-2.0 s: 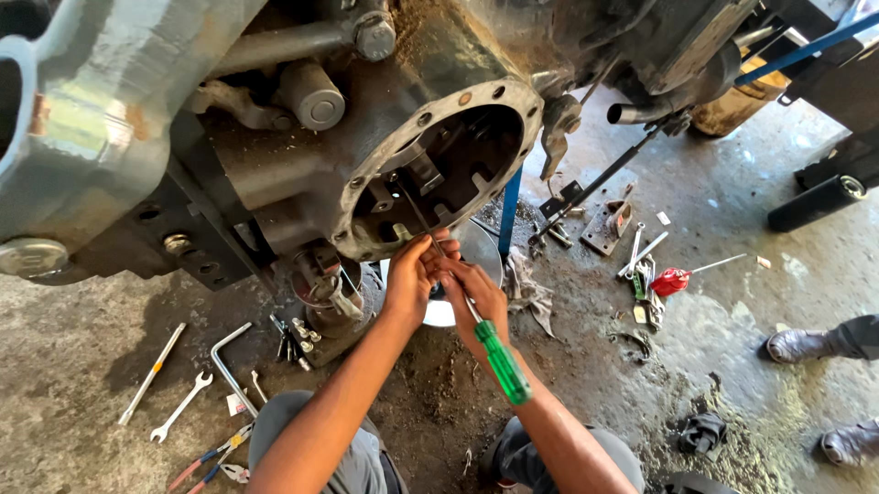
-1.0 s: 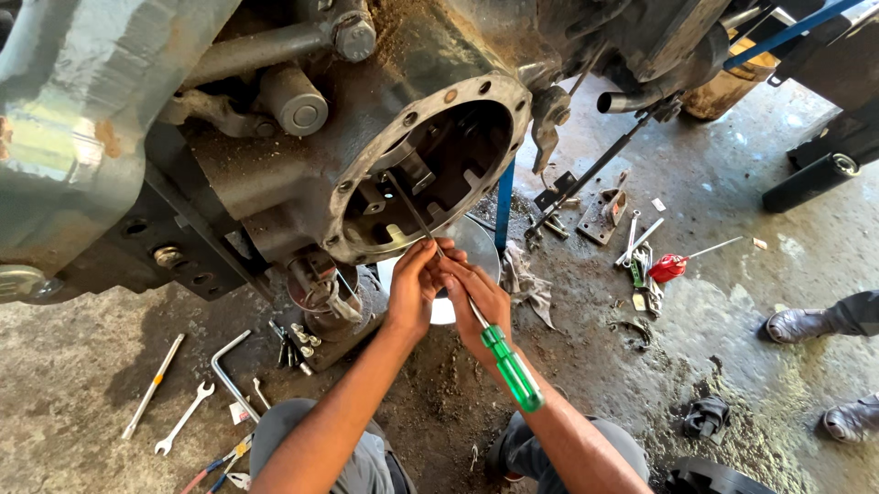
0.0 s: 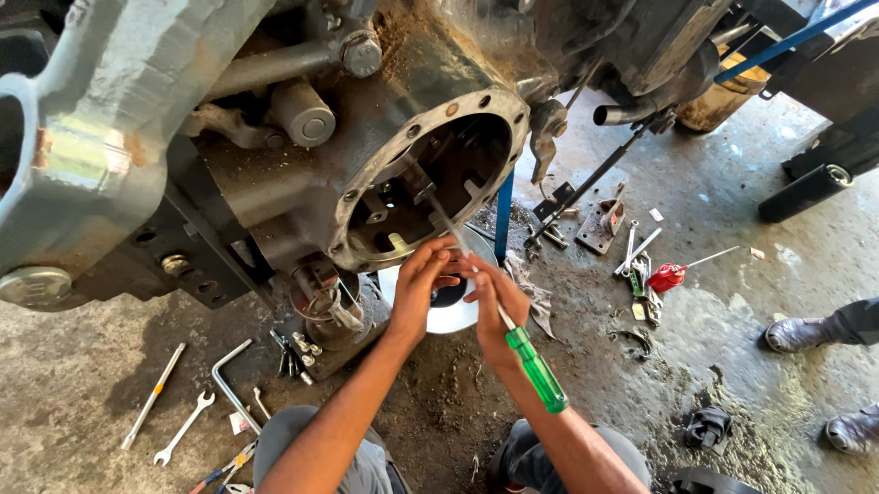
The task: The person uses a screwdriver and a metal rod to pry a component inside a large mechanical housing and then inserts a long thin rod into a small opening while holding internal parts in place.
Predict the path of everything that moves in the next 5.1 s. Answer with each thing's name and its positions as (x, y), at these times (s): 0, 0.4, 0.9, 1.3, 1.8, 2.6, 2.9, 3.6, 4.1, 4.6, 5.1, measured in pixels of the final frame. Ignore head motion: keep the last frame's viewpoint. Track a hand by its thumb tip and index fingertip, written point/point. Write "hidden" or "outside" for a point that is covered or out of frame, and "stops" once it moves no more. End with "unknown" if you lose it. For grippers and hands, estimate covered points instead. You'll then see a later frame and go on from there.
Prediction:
long green-handled screwdriver: (497, 305) (507, 285) (511, 298) (512, 306) (515, 265) (556, 253) (510, 281) (462, 285) (479, 295) (560, 287) (475, 296)
left hand: (442, 253)/(455, 242) (437, 251)/(449, 239) (435, 250)/(446, 238) (430, 248)/(442, 236) (406, 242)/(421, 241) (460, 303)/(460, 300) (460, 325)/(449, 321) (466, 316)/(469, 310) (471, 309)/(472, 303) (482, 318)/(464, 321) (471, 313)/(470, 311)
right hand: (479, 274)/(472, 256) (489, 257)/(484, 236) (490, 264)/(482, 246) (496, 273)/(478, 270) (573, 250)/(545, 268) (541, 263)/(530, 263) (533, 269)/(513, 273) (463, 299)/(468, 289) (471, 295)/(473, 280) (617, 258)/(597, 249) (463, 302)/(476, 281)

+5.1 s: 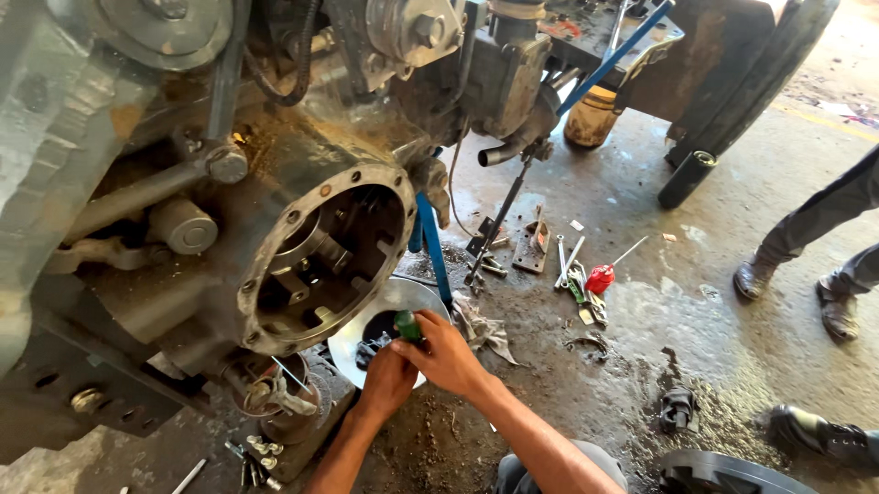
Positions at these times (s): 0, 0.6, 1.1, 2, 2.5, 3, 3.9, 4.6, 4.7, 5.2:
long green-handled screwdriver: (411, 338) (422, 355) (426, 328) (513, 280) (505, 285) (491, 293) (481, 287) (429, 338) (433, 346) (502, 326)
left hand: (414, 355)/(414, 353) (420, 351)/(417, 353) (416, 344)/(416, 344) (402, 345)/(395, 353) (409, 341)/(407, 344) (413, 341)/(410, 346) (411, 340)/(410, 341) (413, 343)/(414, 327) (409, 351)/(417, 329) (393, 335)/(390, 335)
right hand: (394, 344)/(403, 322) (404, 354)/(406, 340) (409, 336)/(413, 331) (516, 277)/(503, 276) (502, 285)/(495, 272) (482, 294)/(478, 282) (472, 306)/(458, 290) (414, 345)/(407, 342) (407, 349)/(407, 344) (487, 297)/(469, 307)

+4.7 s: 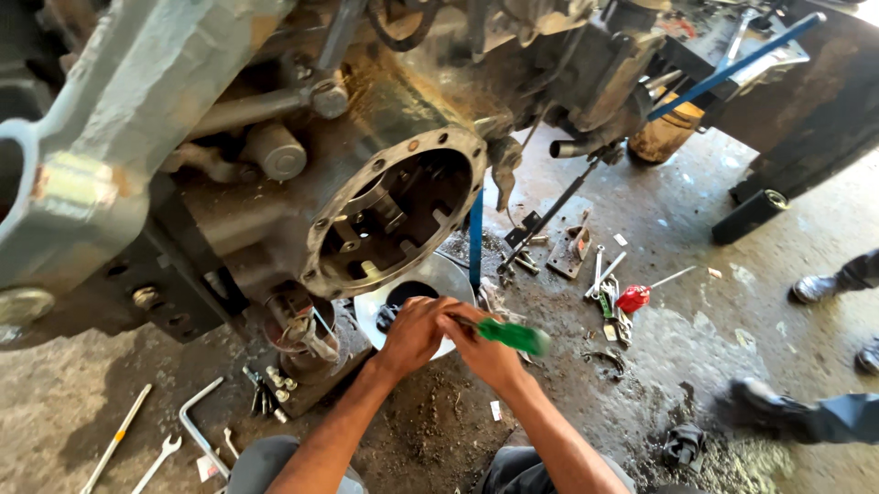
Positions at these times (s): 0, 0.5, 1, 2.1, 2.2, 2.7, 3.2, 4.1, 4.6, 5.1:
long green-handled screwdriver: (470, 324) (543, 320) (559, 337) (523, 359) (521, 358) (513, 358) (491, 375) (521, 344) (537, 319) (520, 348)
left hand: (445, 323)/(457, 303) (428, 304)/(424, 303) (422, 305)/(427, 296) (429, 295)/(424, 281) (431, 296)/(428, 279) (432, 296)/(428, 275) (433, 301)/(442, 281) (436, 305)/(439, 280) (438, 310)/(440, 280) (446, 312)/(448, 285)
right hand: (444, 321)/(444, 316) (537, 288)/(514, 294) (481, 301)/(469, 302) (467, 302)/(458, 302) (465, 302)/(458, 303) (457, 307)/(451, 294) (443, 320)/(435, 296) (460, 287)/(449, 280) (477, 278)/(459, 279) (460, 295)/(452, 288)

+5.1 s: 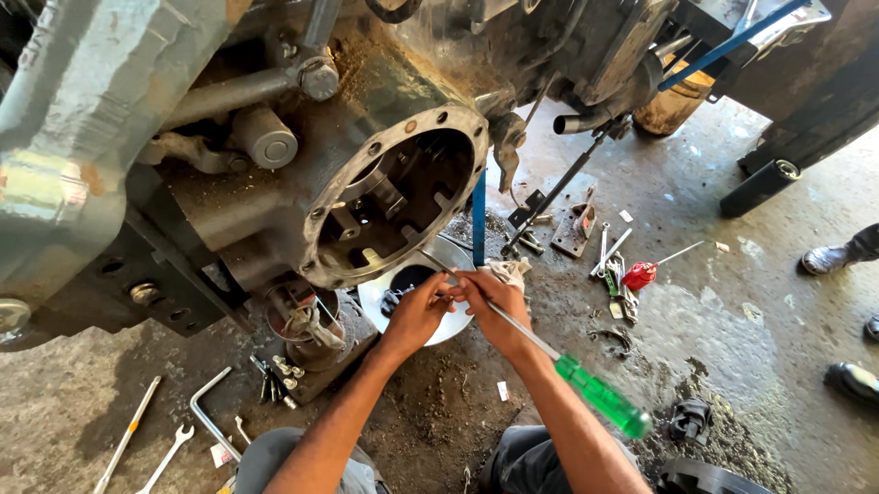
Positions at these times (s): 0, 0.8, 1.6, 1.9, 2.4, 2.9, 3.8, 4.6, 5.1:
long green-handled screwdriver: (527, 333) (551, 299) (547, 322) (538, 334) (544, 296) (530, 295) (535, 301) (504, 363) (488, 379)
left hand: (450, 298)/(452, 271) (450, 301)/(452, 268) (450, 295)/(448, 272) (428, 278)/(443, 270) (422, 266)/(429, 264) (414, 268)/(423, 266) (420, 263)/(429, 260) (407, 272)/(420, 274) (404, 268)/(419, 271)
right hand: (464, 281)/(456, 274) (493, 264)/(473, 264) (480, 274)/(466, 270) (466, 283)/(454, 279) (482, 270)/(475, 274) (476, 270)/(468, 274) (476, 269)/(466, 274) (453, 298)/(442, 296) (438, 302)/(431, 296)

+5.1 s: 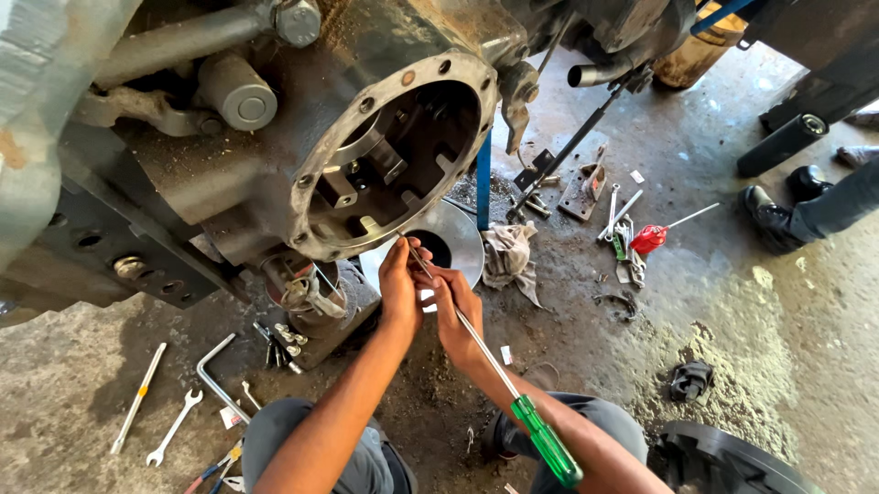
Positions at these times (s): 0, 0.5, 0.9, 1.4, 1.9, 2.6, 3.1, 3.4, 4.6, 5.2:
long green-handled screwdriver: (489, 357) (493, 358) (495, 355) (454, 375) (427, 399) (363, 380) (401, 390) (403, 394) (407, 394) (411, 396)
left hand: (401, 241)/(417, 245) (406, 240)/(421, 246) (402, 241)/(419, 244) (397, 257)/(415, 260) (379, 262)/(392, 268) (401, 263)/(410, 278) (396, 265)/(411, 255) (395, 265)/(408, 253) (391, 269)/(402, 254) (390, 271)/(402, 256)
right hand: (437, 279)/(430, 272) (441, 278)/(435, 270) (439, 280)/(432, 270) (415, 295)/(414, 280) (383, 314)/(384, 286) (390, 316)/(389, 298) (400, 292)/(399, 265) (399, 291)/(400, 262) (401, 281)/(400, 258) (402, 283)/(396, 260)

